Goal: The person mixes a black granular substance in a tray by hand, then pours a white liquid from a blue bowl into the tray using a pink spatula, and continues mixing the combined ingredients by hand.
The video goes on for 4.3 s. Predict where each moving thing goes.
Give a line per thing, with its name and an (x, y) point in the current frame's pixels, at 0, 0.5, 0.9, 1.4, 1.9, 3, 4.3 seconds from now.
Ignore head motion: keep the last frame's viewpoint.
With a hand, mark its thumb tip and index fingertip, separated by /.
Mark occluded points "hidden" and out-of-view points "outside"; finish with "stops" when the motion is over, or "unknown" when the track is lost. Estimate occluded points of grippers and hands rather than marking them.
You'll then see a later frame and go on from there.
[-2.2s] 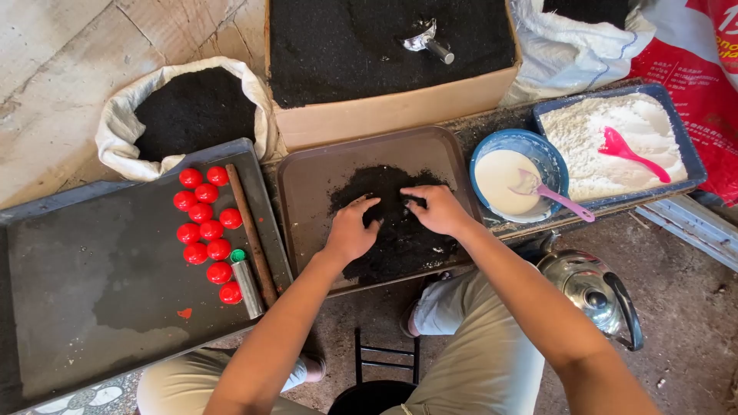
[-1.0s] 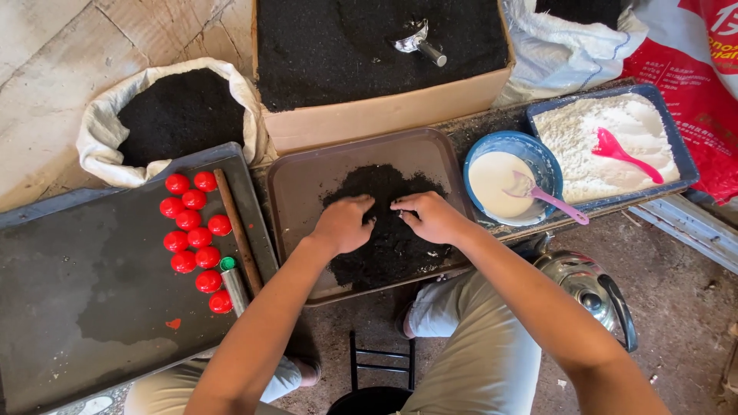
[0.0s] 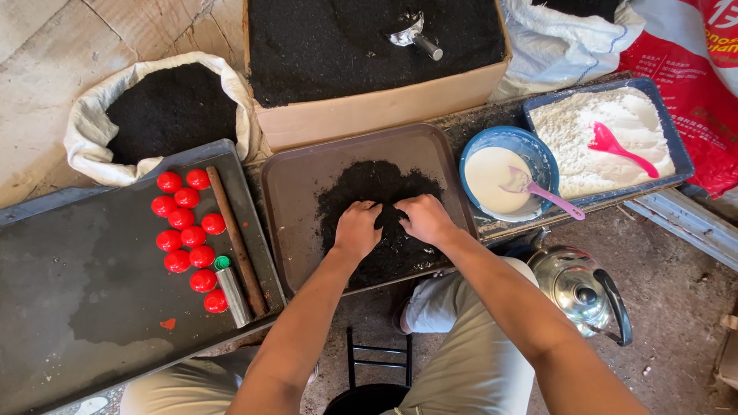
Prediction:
left hand: (378, 225)/(381, 205) (380, 230)/(379, 216) (381, 246)/(381, 225) (372, 230)/(380, 212) (379, 253)/(371, 219) (356, 233)/(370, 209) (370, 257)/(373, 218)
right hand: (402, 220)/(396, 208) (405, 208)/(402, 205) (404, 239)/(404, 214) (403, 222)/(399, 212) (400, 225)/(393, 214) (375, 207)/(380, 177) (391, 261)/(382, 213)

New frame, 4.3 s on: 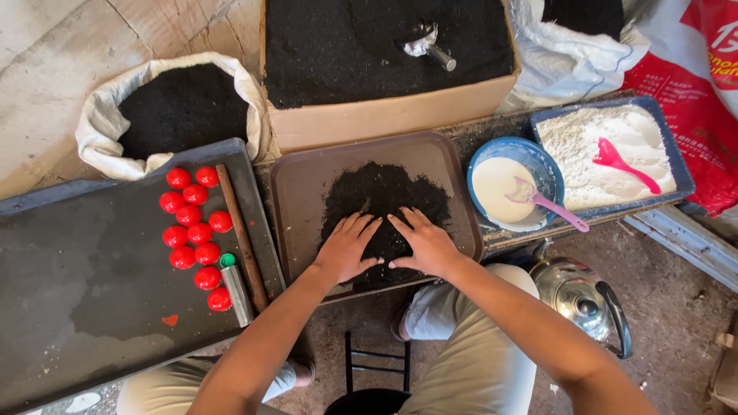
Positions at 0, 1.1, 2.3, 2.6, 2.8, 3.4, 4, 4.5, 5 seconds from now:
left hand: (375, 260)/(380, 222) (366, 259)/(372, 215) (362, 230)/(367, 207) (362, 226)/(368, 205) (368, 239)/(370, 212) (380, 223)/(356, 194) (372, 183)/(369, 164) (384, 252)/(379, 215) (382, 244)/(375, 217)
right hand: (396, 265)/(389, 216) (404, 245)/(396, 212) (391, 222)/(395, 213) (395, 224)/(399, 215) (389, 234)/(388, 210) (389, 217)/(400, 190) (380, 176)/(373, 165) (388, 267)/(388, 208) (381, 249)/(382, 208)

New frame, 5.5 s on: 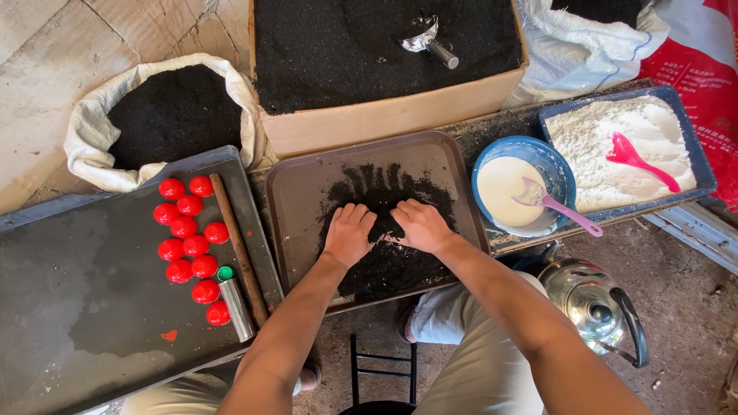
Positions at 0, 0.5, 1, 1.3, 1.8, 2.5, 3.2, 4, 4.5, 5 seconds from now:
left hand: (372, 227)/(372, 220) (370, 238)/(373, 214) (379, 243)/(378, 216) (368, 257)/(354, 219) (368, 220)/(369, 200) (374, 245)/(362, 205) (369, 296)/(359, 236) (375, 292)/(361, 239) stops
right hand: (388, 238)/(395, 216) (398, 233)/(398, 218) (397, 237)/(395, 211) (415, 234)/(422, 207) (398, 211)/(395, 206) (394, 237)/(391, 200) (437, 283)/(426, 228) (431, 280)/(425, 236) (415, 271)/(425, 234) (452, 276)/(433, 236)

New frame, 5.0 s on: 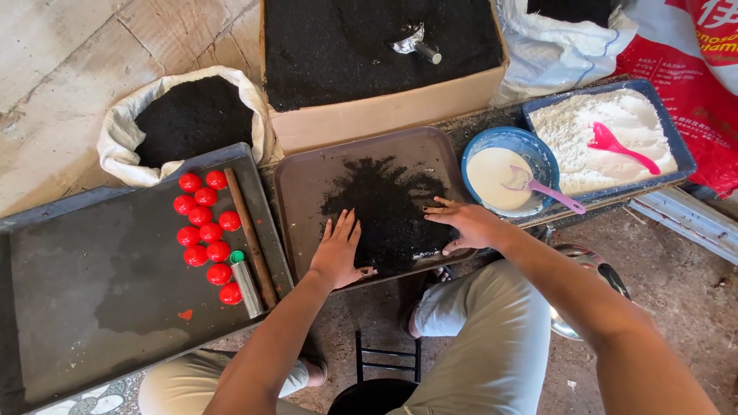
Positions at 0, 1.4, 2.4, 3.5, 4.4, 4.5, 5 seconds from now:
left hand: (374, 271)/(360, 225) (376, 274)/(359, 228) (386, 267)/(361, 229) (361, 271)/(355, 230) (367, 238)/(360, 218) (364, 236)/(359, 217) (347, 265)/(341, 214)
right hand: (445, 255)/(427, 219) (427, 257)/(420, 216) (408, 257)/(418, 214) (443, 256)/(427, 208) (404, 227)/(408, 204) (410, 223)/(409, 202) (440, 239)/(433, 205)

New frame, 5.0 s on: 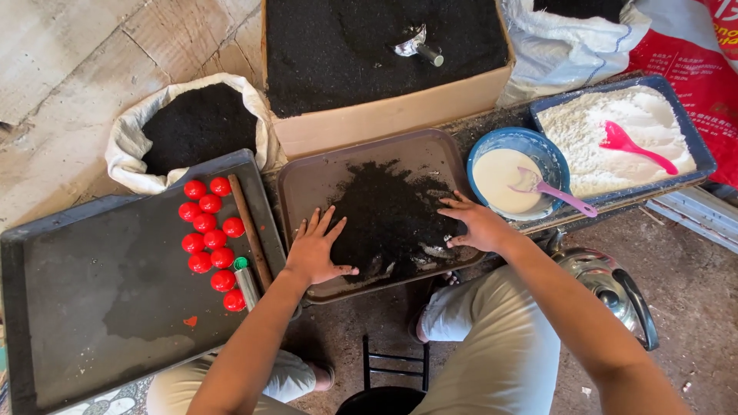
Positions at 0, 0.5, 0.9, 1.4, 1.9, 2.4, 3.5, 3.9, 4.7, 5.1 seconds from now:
left hand: (352, 271)/(345, 220) (360, 268)/(348, 220) (365, 258)/(348, 218) (361, 257)/(348, 218) (366, 254)/(348, 216) (379, 224)/(348, 193) (367, 235)/(374, 209) (364, 234)/(372, 206) (373, 238)/(372, 206) (396, 259)/(385, 207)
right hand: (447, 245)/(439, 210) (443, 245)/(437, 215) (436, 242)/(436, 216) (444, 244)/(437, 218) (424, 221)/(428, 209) (406, 203)/(430, 173) (393, 244)/(382, 205) (397, 238)/(384, 210) (391, 227)/(383, 202) (398, 246)/(389, 200)

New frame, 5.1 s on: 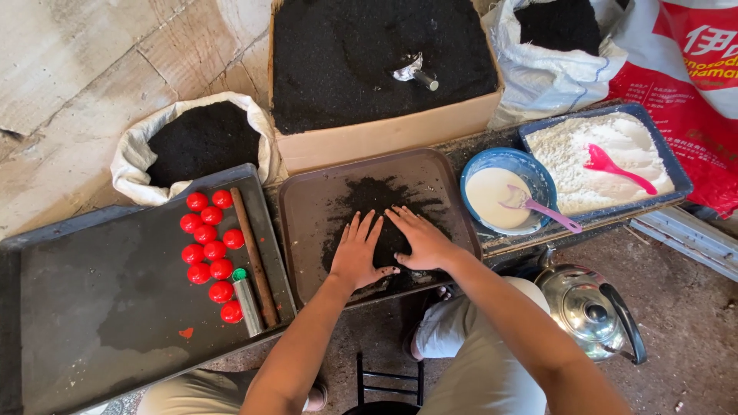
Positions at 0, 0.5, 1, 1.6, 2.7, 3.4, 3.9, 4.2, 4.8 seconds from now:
left hand: (393, 270)/(382, 220) (372, 257)/(378, 227) (374, 249)/(371, 233) (375, 245)/(373, 218) (381, 241)/(381, 204) (380, 256)/(364, 224) (360, 227)/(340, 212) (382, 231)/(371, 206) (382, 255)/(377, 231)
right hand: (396, 256)/(387, 213) (387, 260)/(377, 216) (402, 242)/(397, 232) (394, 236)/(392, 220) (390, 233)/(388, 209) (366, 213)/(362, 202) (402, 222)/(429, 203) (380, 250)/(394, 204) (384, 265)/(382, 225)

